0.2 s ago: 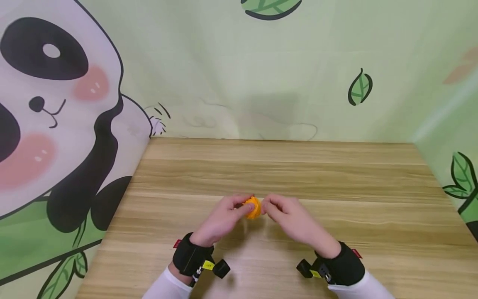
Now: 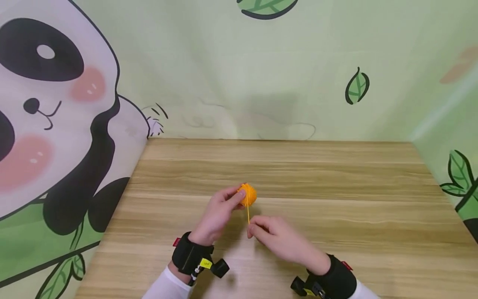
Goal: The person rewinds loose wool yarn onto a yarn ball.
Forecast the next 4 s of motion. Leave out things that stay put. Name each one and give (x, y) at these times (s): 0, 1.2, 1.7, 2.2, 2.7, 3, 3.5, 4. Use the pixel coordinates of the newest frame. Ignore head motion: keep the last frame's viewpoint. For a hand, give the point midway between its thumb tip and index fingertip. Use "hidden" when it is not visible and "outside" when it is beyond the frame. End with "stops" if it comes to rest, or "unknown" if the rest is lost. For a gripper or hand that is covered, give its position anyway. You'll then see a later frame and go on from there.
orange yarn ball: (248, 194) (258, 216) (247, 191) (259, 214) (254, 197) (254, 198) (253, 208) (264, 185)
left hand: (245, 187) (255, 200) (242, 179) (254, 196) (248, 189) (248, 190) (253, 199) (258, 176)
right hand: (246, 224) (256, 210) (252, 222) (260, 200) (249, 212) (253, 209) (253, 200) (258, 183)

